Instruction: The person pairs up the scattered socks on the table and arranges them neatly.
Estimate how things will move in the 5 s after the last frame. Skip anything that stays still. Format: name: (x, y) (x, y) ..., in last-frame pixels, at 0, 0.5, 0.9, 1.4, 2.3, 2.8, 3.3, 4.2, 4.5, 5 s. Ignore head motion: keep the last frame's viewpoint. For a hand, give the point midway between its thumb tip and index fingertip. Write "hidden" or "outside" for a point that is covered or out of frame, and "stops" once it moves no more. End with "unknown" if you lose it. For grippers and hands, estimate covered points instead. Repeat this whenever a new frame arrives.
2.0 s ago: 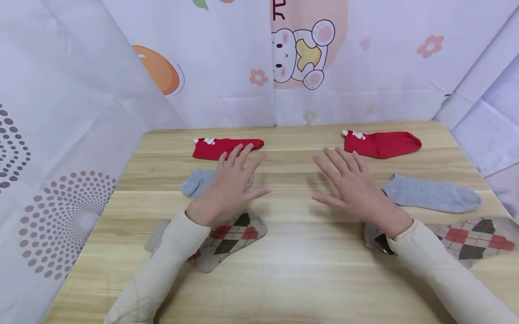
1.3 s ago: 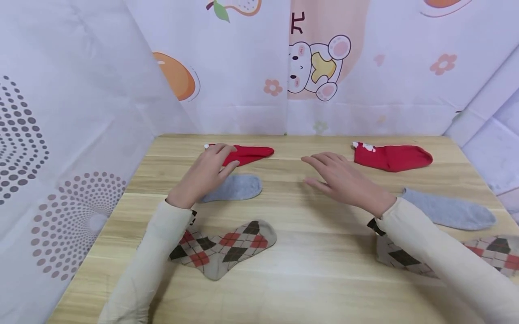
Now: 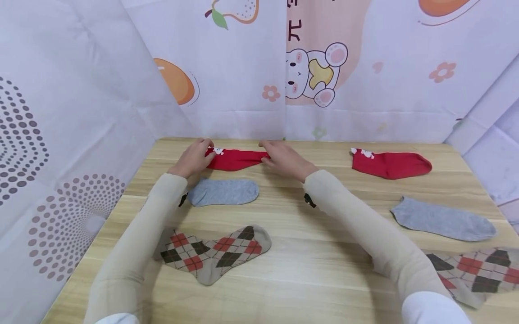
red sock with white ornament: (235, 159) (233, 159) (230, 160) (230, 161) (226, 156) (229, 157) (239, 160) (258, 174) (266, 179) (278, 186)
left hand: (211, 151) (210, 153) (206, 156) (207, 151) (203, 150) (209, 149) (216, 151) (232, 161) (238, 166) (247, 174)
right hand: (259, 152) (259, 157) (259, 157) (265, 160) (264, 147) (272, 147) (281, 151) (305, 168) (314, 175) (326, 183)

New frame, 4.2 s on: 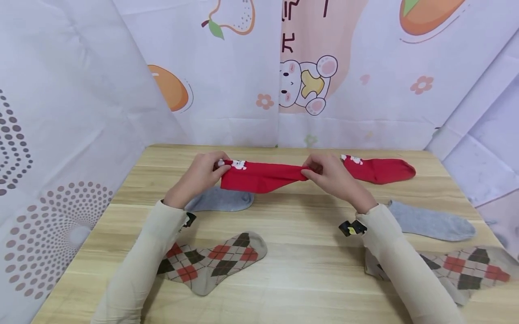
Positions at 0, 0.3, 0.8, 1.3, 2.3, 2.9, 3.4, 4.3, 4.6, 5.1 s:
red sock with white ornament: (260, 176) (267, 181) (277, 188) (287, 199) (306, 216) (307, 223) (308, 227) (308, 228) (308, 229) (311, 232)
left hand: (227, 167) (234, 172) (243, 179) (252, 189) (266, 209) (271, 215) (272, 218) (272, 220) (274, 219) (280, 209)
right hand: (301, 173) (309, 179) (321, 187) (330, 199) (351, 215) (350, 222) (349, 222) (347, 223) (347, 216) (346, 190)

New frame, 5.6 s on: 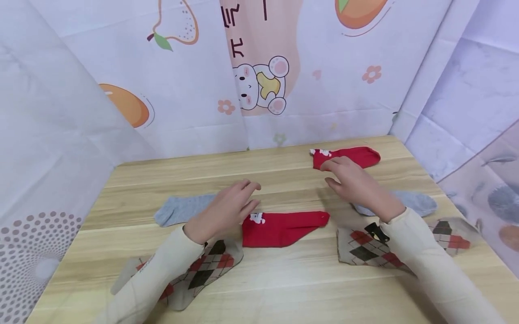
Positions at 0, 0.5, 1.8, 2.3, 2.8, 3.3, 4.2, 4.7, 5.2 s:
red sock with white ornament: (349, 156) (349, 156) (348, 160) (347, 160) (344, 162) (343, 162) (331, 158) (323, 163) (314, 170)
left hand: (259, 199) (291, 176) (325, 157) (320, 151) (317, 157) (312, 156) (300, 150) (291, 156) (281, 162)
right hand: (325, 177) (350, 169) (371, 152) (379, 153) (373, 155) (377, 159) (368, 157) (363, 159) (354, 165)

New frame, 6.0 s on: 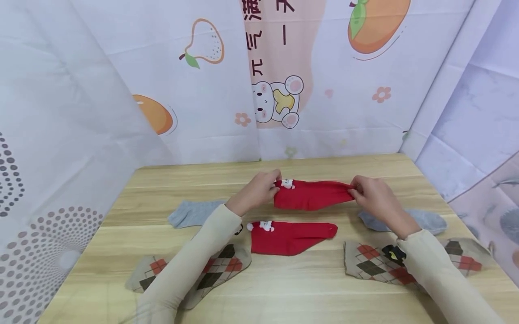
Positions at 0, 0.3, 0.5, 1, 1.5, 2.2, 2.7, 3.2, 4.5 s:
red sock with white ornament: (311, 194) (301, 202) (298, 207) (290, 213) (290, 225) (291, 232) (291, 232) (292, 231) (286, 209)
left hand: (279, 187) (270, 198) (266, 203) (257, 206) (255, 218) (260, 227) (271, 223) (274, 249) (276, 225)
right hand: (352, 192) (343, 197) (340, 200) (333, 209) (332, 221) (331, 228) (314, 225) (300, 248) (295, 222)

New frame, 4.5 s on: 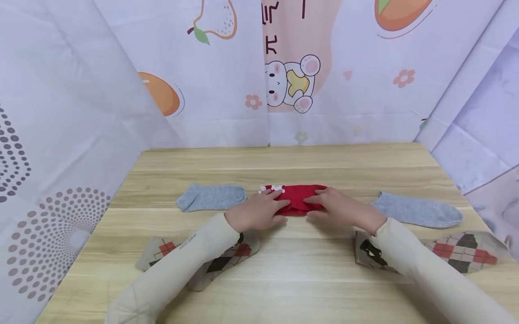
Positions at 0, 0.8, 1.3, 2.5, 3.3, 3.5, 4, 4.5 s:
red sock with white ornament: (298, 198) (297, 183) (296, 171) (294, 158) stops
left hand: (286, 214) (288, 196) (287, 182) (280, 169) (266, 189) (263, 192) (231, 188) (199, 185)
right hand: (305, 211) (305, 192) (303, 178) (305, 163) (307, 178) (306, 182) (290, 190) (258, 194)

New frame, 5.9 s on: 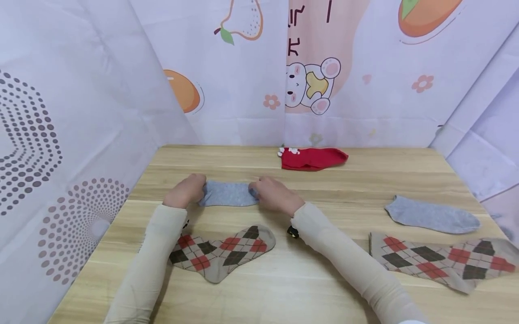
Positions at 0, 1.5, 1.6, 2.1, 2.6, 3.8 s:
gray ankle sock: (228, 193) (267, 191) (271, 192) (287, 201) (302, 205) (313, 216)
left hand: (197, 191) (236, 185) (241, 186) (257, 193) (274, 197) (281, 223)
right hand: (252, 196) (302, 196) (307, 198) (324, 202) (338, 208) (346, 216)

